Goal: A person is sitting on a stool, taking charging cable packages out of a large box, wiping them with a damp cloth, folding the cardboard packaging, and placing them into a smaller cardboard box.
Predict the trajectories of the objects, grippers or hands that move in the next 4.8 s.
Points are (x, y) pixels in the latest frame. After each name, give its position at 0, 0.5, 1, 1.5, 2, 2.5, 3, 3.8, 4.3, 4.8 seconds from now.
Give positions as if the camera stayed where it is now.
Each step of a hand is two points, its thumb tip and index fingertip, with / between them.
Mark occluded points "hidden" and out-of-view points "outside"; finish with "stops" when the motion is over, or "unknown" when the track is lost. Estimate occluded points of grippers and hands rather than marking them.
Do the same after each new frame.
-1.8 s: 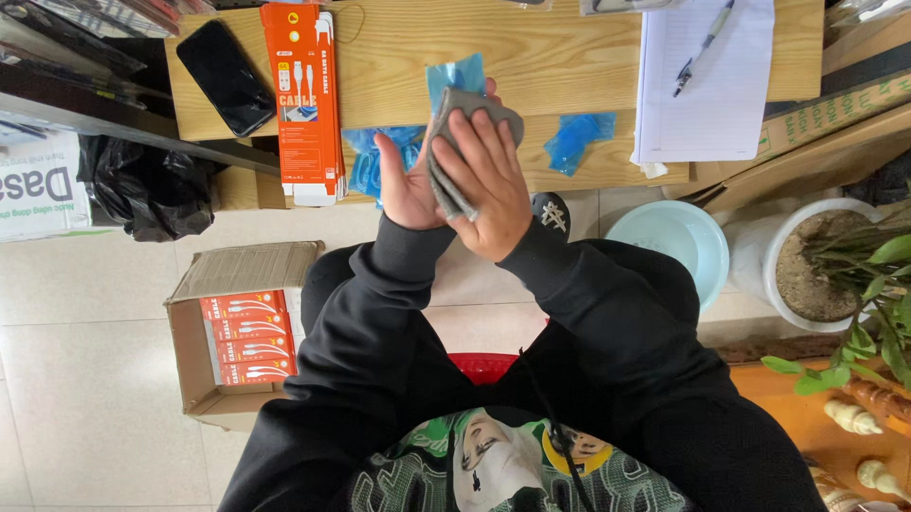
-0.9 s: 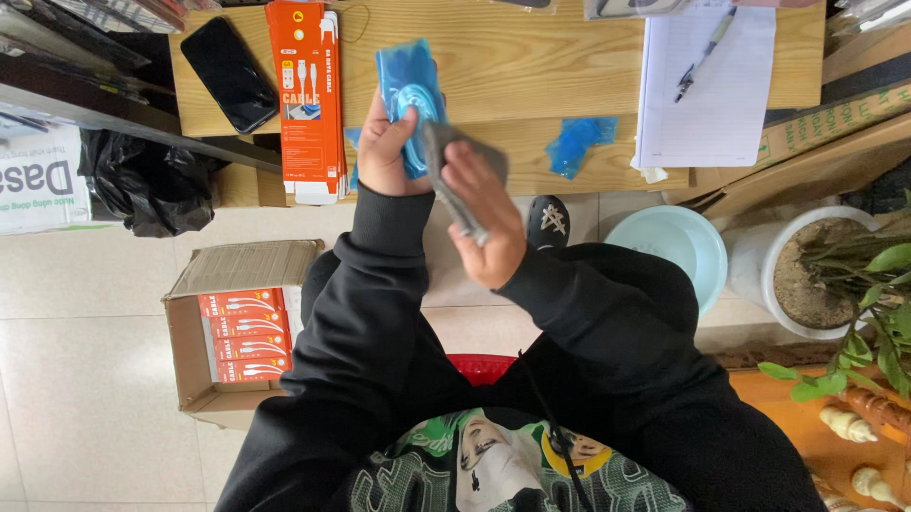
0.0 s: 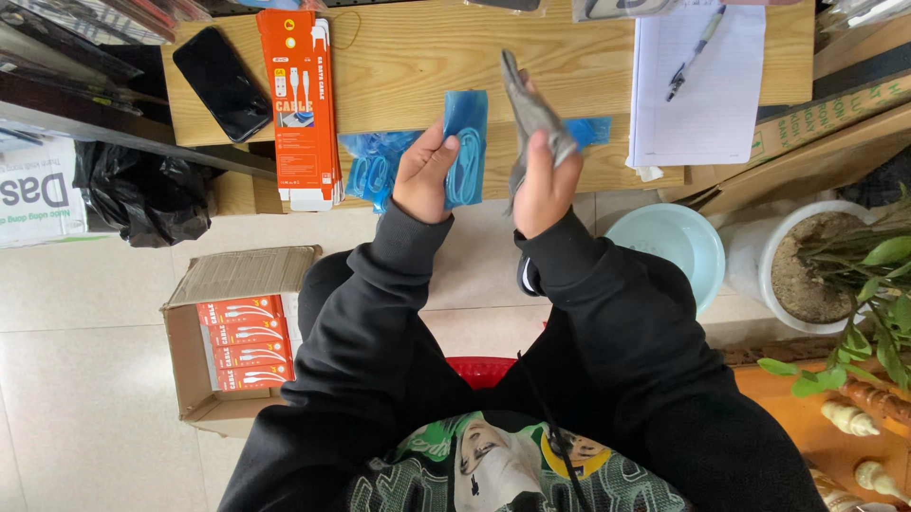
blue cable in blue plastic bag: (464, 148) (469, 197) (455, 147) (433, 99) (476, 183) (451, 147) (458, 166) (432, 130) (389, 117) (439, 122)
grey cloth: (534, 121) (475, 126) (534, 115) (435, 162) (498, 124) (523, 121) (477, 124) (511, 131) (436, 161) (514, 132)
left hand: (448, 137)/(454, 106) (399, 158)/(478, 113) (459, 146)/(451, 92) (342, 113)/(435, 75) (455, 178)/(494, 116) (465, 155)/(455, 98) (481, 167)/(478, 115) (437, 131)/(431, 107) (393, 112)/(373, 85) (448, 130)/(427, 124)
right hand: (539, 136)/(524, 89) (470, 160)/(458, 113) (555, 120)/(542, 149) (425, 221)/(411, 161) (495, 139)/(486, 83) (545, 105)/(530, 100) (477, 154)/(469, 112) (546, 106)/(531, 99) (438, 194)/(431, 154) (539, 123)/(534, 110)

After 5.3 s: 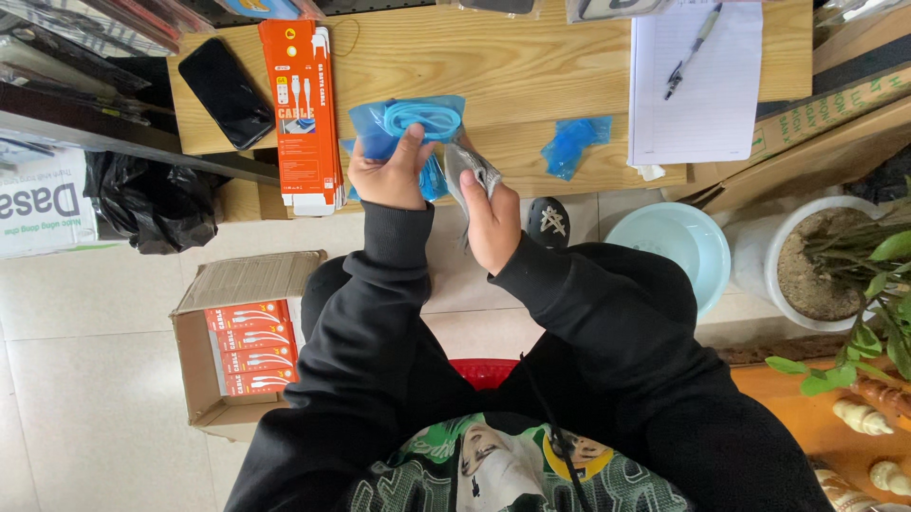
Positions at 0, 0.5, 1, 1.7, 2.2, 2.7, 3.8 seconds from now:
blue cable in blue plastic bag: (408, 122) (390, 121) (408, 127) (445, 127) (423, 82) (438, 77) (438, 77)
grey cloth: (467, 168) (552, 93) (572, 84) (563, 84) stops
orange cardboard cable package: (302, 115) (302, 115) (302, 115) (302, 115) (302, 115) (296, 95) (470, 121)
left hand: (420, 126)/(398, 118) (398, 112)/(391, 106) (405, 114)/(407, 124) (454, 103)/(450, 108) (413, 90)/(401, 103) (348, 124)/(294, 95) (492, 183)/(441, 104)
right hand: (466, 166)/(455, 159) (580, 88)/(580, 85) (568, 110)/(586, 97) (491, 127)/(495, 96) (495, 136)/(493, 122) (493, 147)/(494, 130) (474, 139)/(466, 131)

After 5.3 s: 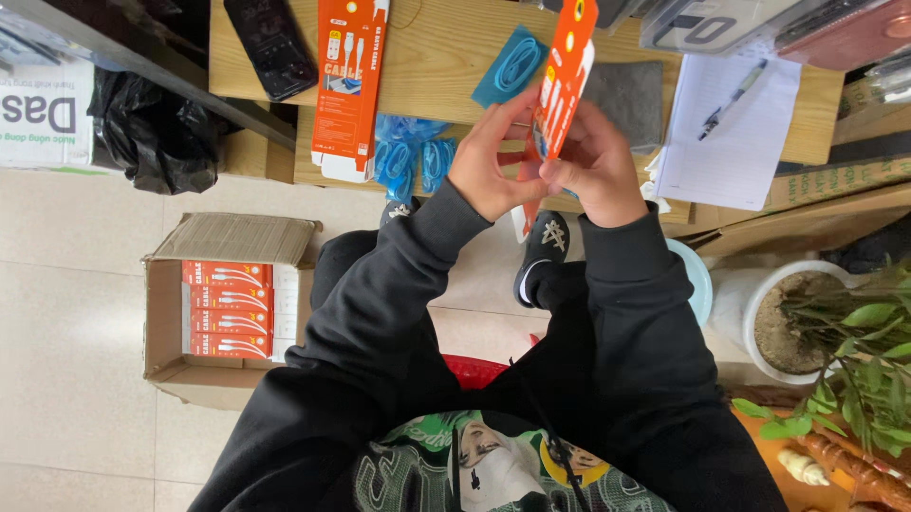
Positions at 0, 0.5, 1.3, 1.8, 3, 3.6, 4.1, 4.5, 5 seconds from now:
orange cardboard cable package: (557, 107) (556, 107) (467, 93) (463, 96) (413, 108) (398, 111) (391, 108) (390, 109) (439, 126)
left hand: (558, 180)/(536, 87) (530, 133)/(530, 100) (445, 87)/(477, 76) (435, 98)/(479, 100) (432, 151)/(436, 63) (383, 82)/(403, 53) (408, 94)/(396, 51) (416, 101)/(399, 53) (481, 137)/(471, 90)
right hand: (541, 167)/(544, 106) (568, 129)/(565, 117) (517, 158)/(526, 125) (492, 179)/(509, 168) (516, 243)/(483, 161) (452, 246)/(468, 173) (453, 241)/(471, 174) (459, 235)/(473, 168) (478, 204)/(518, 132)

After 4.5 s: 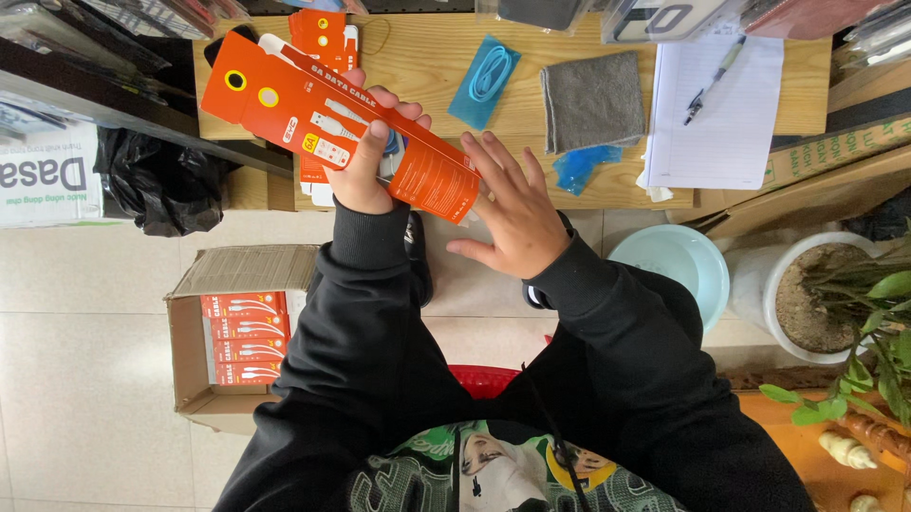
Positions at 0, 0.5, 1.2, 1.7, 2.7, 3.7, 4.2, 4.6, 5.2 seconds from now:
orange cardboard cable package: (359, 137) (404, 148) (428, 144) (431, 138) (453, 130) (485, 122) (491, 120) (513, 111) (496, 85)
left hand: (381, 126)/(361, 82) (446, 154)/(433, 109) (468, 158)/(455, 113) (466, 148)/(457, 106) (433, 138)/(470, 108) (479, 137)/(489, 125) (490, 149)/(491, 141) (517, 170)/(516, 152) (497, 189)/(494, 161)
right hand: (446, 248)/(451, 182) (457, 218)/(485, 144) (462, 201)/(477, 156) (475, 187)/(473, 154) (479, 174)/(483, 150) (512, 142)/(513, 159) (516, 135)/(515, 150) (527, 131)/(525, 140) (510, 156)/(511, 157)

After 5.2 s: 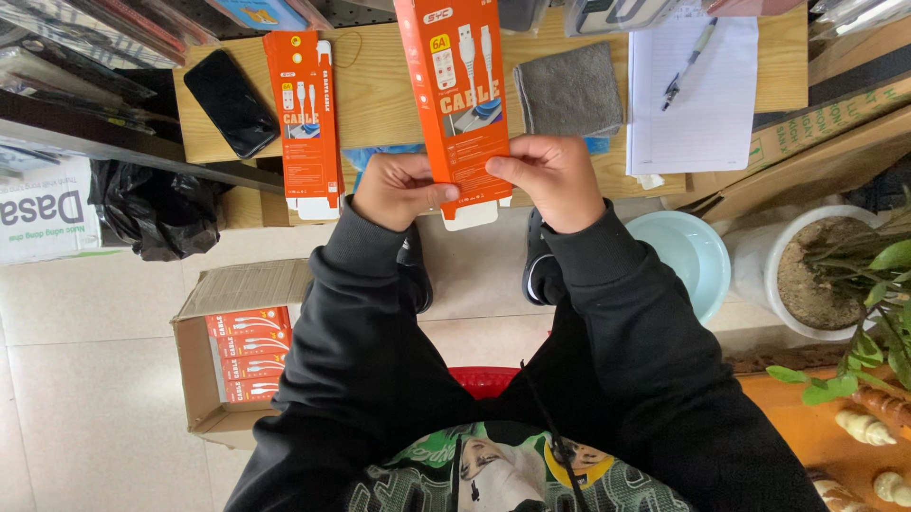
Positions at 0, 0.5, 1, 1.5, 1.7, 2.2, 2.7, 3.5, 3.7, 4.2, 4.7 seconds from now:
orange cardboard cable package: (463, 88) (438, 67) (460, 72) (467, 105) (462, 106) (458, 153) (459, 184) (473, 212) (472, 208) (473, 217) (462, 199)
left hand: (474, 191)/(469, 163) (451, 170)/(436, 158) (461, 174)/(448, 170) (441, 153)/(456, 159) (437, 153)/(451, 176) (427, 152)/(433, 186) (413, 151)/(427, 184) (436, 154)/(445, 187) (435, 155)/(442, 191) (444, 153)/(447, 190) (421, 136)/(435, 160)
right hand: (483, 157)/(485, 158) (480, 164)/(485, 172) (493, 151)/(499, 174) (489, 155)/(499, 170) (489, 153)/(495, 164) (487, 146)/(493, 166) (472, 163)/(482, 187) (487, 151)/(491, 172) (491, 151)/(487, 169) (493, 142)/(491, 163) (474, 153)/(474, 180)

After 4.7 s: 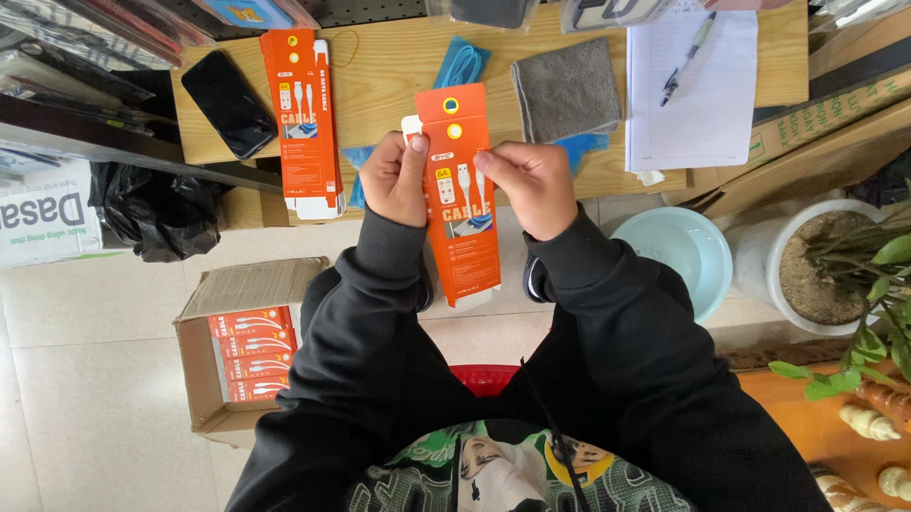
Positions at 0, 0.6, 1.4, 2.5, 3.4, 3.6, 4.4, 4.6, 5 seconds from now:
orange cardboard cable package: (460, 199) (457, 172) (420, 118) (441, 121) (483, 172) (481, 172) (477, 165) (472, 160) (471, 155)
left hand: (417, 137)/(432, 160) (419, 137)/(449, 171) (390, 129)/(416, 155) (451, 165)/(439, 129) (466, 168)/(465, 140) (463, 169)/(464, 146) (467, 184)/(465, 160) (464, 175)/(461, 154) (466, 176)/(465, 156)
right hand: (471, 152)/(471, 179) (472, 146)/(475, 188) (456, 179)/(470, 212) (478, 171)/(478, 150) (476, 171)/(484, 138) (477, 169)/(482, 141) (478, 172)/(480, 134) (487, 163)/(480, 151) (499, 152)/(481, 149)

